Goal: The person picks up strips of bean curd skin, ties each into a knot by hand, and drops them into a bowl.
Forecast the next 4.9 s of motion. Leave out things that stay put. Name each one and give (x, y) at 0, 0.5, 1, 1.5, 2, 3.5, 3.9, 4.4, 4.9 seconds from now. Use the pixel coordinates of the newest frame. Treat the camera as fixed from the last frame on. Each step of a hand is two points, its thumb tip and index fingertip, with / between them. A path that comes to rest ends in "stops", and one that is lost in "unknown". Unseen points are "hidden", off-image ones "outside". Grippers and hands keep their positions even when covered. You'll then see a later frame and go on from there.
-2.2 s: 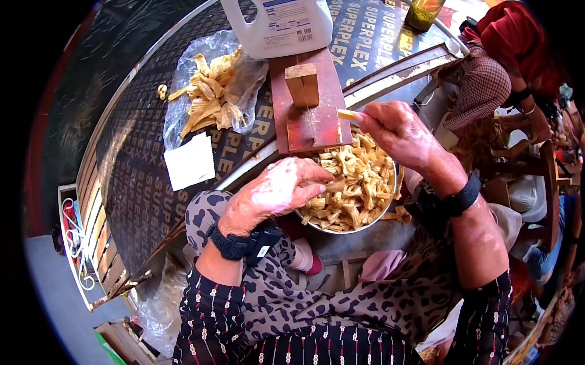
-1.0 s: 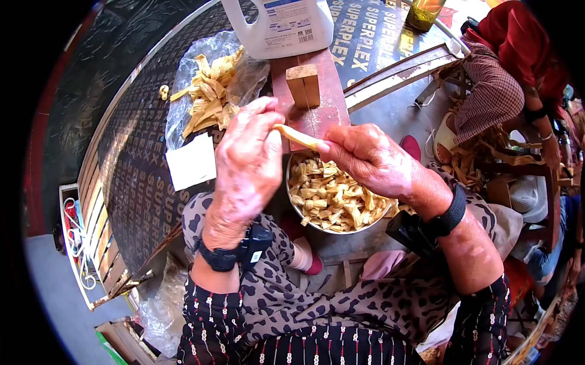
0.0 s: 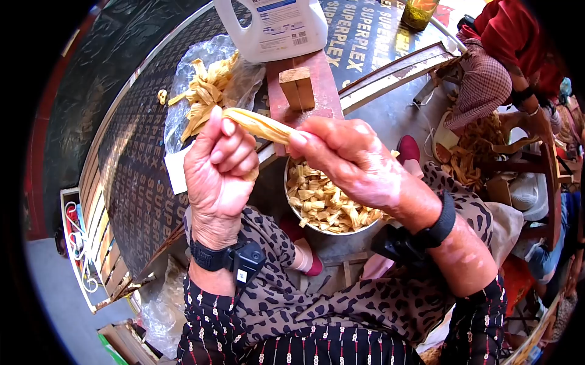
long strip of bean curd skin: (259, 124) (255, 100) (296, 122) (310, 107) (300, 129) (293, 148) (303, 154) (314, 160) (328, 187)
left hand: (208, 108)/(223, 128) (228, 107)/(253, 99) (299, 151)/(302, 137) (299, 143)/(291, 133) (278, 120)/(280, 105) (280, 150)/(303, 141) (300, 156)/(300, 150) (310, 155)/(323, 169) (309, 190)/(309, 198)
right hand: (295, 136)/(312, 152) (283, 131)/(294, 145) (297, 133)/(313, 155) (317, 113)/(312, 140) (311, 135)/(319, 149) (307, 161)/(302, 159) (317, 167)/(332, 166) (325, 171)/(345, 157) (357, 203)/(355, 168)

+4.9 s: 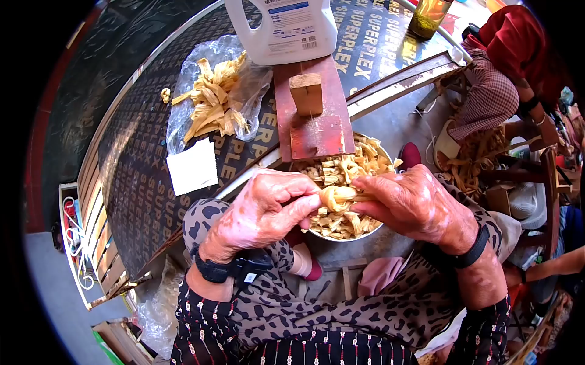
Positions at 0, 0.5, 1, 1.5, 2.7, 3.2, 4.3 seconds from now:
long strip of bean curd skin: (336, 196) (340, 191) (337, 202) (334, 201) (311, 118) (350, 121) (344, 177)
left hand: (317, 199)/(317, 206) (325, 210)/(331, 177) (342, 212)/(340, 201) (345, 210)/(345, 198) (294, 105)/(296, 114) (295, 132)/(294, 146) (339, 177)/(343, 172)
right hand: (363, 212)/(364, 178) (372, 201)/(368, 182) (362, 208)/(383, 205) (366, 211)/(385, 210) (333, 119)/(345, 124) (360, 125)/(373, 133) (348, 181)/(365, 183)

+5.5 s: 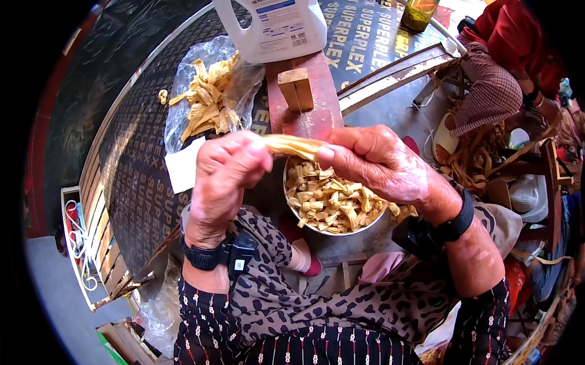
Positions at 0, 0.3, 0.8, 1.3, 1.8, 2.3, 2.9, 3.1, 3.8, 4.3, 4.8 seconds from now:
long strip of bean curd skin: (292, 146) (278, 116) (316, 126) (320, 117) (309, 133) (306, 145) (309, 139) (304, 141) (302, 148) (310, 147) (310, 143)
left hand: (257, 140)/(265, 163) (231, 109)/(258, 119) (311, 157)/(323, 136) (308, 149)/(296, 130) (287, 130)/(283, 120) (293, 138)/(300, 134) (302, 148)/(311, 131) (292, 149)/(310, 134) (285, 163)/(309, 140) (290, 155)/(310, 138) (315, 149)/(313, 164)
right hand: (321, 156)/(333, 167) (310, 142)/(323, 155) (320, 141)/(332, 156) (326, 120)/(328, 150) (316, 145)/(326, 156) (310, 160)/(328, 166) (316, 155)/(325, 160) (316, 154)/(320, 158) (317, 153)/(320, 157) (321, 159)/(333, 157) (324, 156)/(339, 157)

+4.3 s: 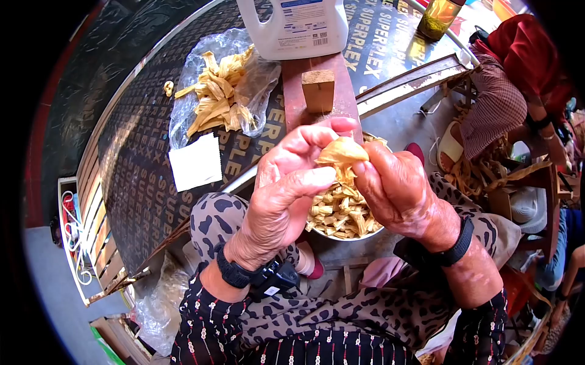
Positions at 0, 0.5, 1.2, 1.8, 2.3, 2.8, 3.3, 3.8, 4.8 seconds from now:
long strip of bean curd skin: (342, 155) (338, 149) (334, 166) (336, 171) (333, 168) (334, 170) (332, 187) (345, 178) (322, 124)
left hand: (326, 163)/(346, 146) (346, 157)/(339, 171) (325, 167)/(338, 160) (326, 172)/(332, 168) (303, 165)/(303, 166) (323, 184)/(327, 139) (343, 202)/(342, 179) (318, 168)/(324, 168) (303, 122)/(304, 126)
right hand: (349, 168)/(362, 167) (350, 164)/(366, 166) (341, 190)/(346, 140) (352, 192)/(349, 145) (362, 183)/(361, 165) (362, 183)/(362, 166) (355, 194)/(361, 184) (368, 190)/(377, 185) (348, 131)/(359, 135)

